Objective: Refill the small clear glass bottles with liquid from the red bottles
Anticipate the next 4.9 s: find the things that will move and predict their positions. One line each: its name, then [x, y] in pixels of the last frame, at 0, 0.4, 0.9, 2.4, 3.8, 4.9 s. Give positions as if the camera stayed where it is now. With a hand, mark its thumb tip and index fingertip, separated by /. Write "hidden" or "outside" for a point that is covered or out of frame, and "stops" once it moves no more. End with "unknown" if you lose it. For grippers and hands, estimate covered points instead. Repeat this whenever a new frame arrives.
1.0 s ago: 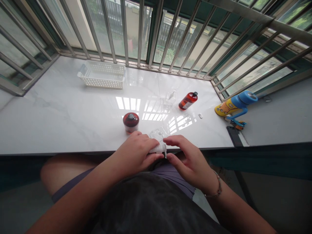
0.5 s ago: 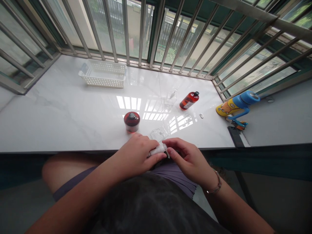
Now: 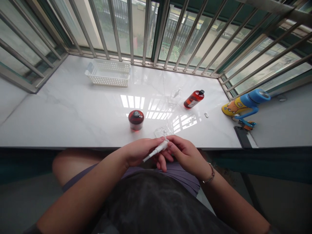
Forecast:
white pump dispenser top: [160, 148] [160, 147] [161, 154] [164, 177] [208, 117] [211, 115]
left hand: [167, 136]/[171, 160] [167, 137]/[171, 159] [166, 162]/[163, 156] [158, 178]/[161, 176] [138, 161]/[131, 170] [137, 123]/[130, 108]
right hand: [168, 144]/[160, 142] [167, 144]/[162, 144] [162, 157]/[168, 157] [160, 179]/[164, 184] [206, 121]/[211, 122] [134, 116]/[142, 112]

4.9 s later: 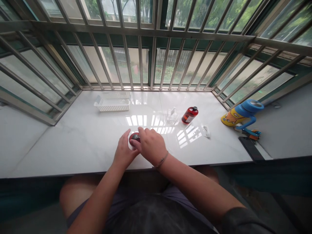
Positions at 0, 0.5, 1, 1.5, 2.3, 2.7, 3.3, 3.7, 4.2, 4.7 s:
red bottle with label: [134, 140] [134, 144] [134, 145] [135, 143] [134, 134] [138, 144] [138, 151] [149, 162] [171, 173] [186, 161]
black bottle cap: [136, 137] hidden hidden hidden [133, 128] [175, 127] [186, 141] stops
left hand: [138, 145]/[131, 132] [141, 144]/[136, 140] [139, 143]/[137, 138] [142, 145]/[137, 137] [142, 138]/[136, 131] [145, 150]/[139, 136] [146, 157]/[139, 142] [158, 171]/[152, 149] [184, 199]/[169, 152] [167, 162]/[160, 144]
right hand: [134, 140]/[140, 135] [135, 139]/[134, 139] [134, 142]/[132, 137] [138, 144]/[137, 140] [139, 131]/[135, 133] [174, 130]/[172, 128] [188, 142]/[190, 139] [161, 183]/[164, 156] [164, 182]/[176, 158] [177, 167]/[188, 151]

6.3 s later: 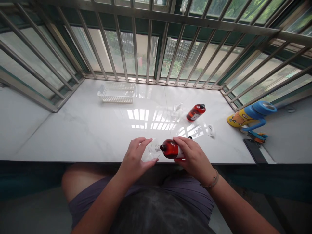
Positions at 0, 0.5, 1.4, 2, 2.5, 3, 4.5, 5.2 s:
red bottle with label: [174, 149] [173, 150] [174, 150] [172, 147] [179, 142] [185, 145] [173, 140] [173, 140]
small square clear glass bottle: [152, 151] [151, 153] [151, 153] [150, 151] [144, 143] [127, 132] [147, 141] [147, 140]
left hand: [154, 157]/[153, 140] [153, 158]/[152, 142] [154, 158]/[152, 142] [156, 157]/[151, 141] [148, 150]/[141, 136] [132, 139]/[122, 125] [151, 146]/[146, 130] [151, 145]/[146, 131]
right hand: [179, 154]/[172, 138] [180, 156]/[170, 140] [182, 155]/[170, 140] [175, 156]/[169, 138] [174, 151]/[177, 132] [180, 152]/[181, 135] [175, 151]/[169, 132] [175, 150]/[169, 132]

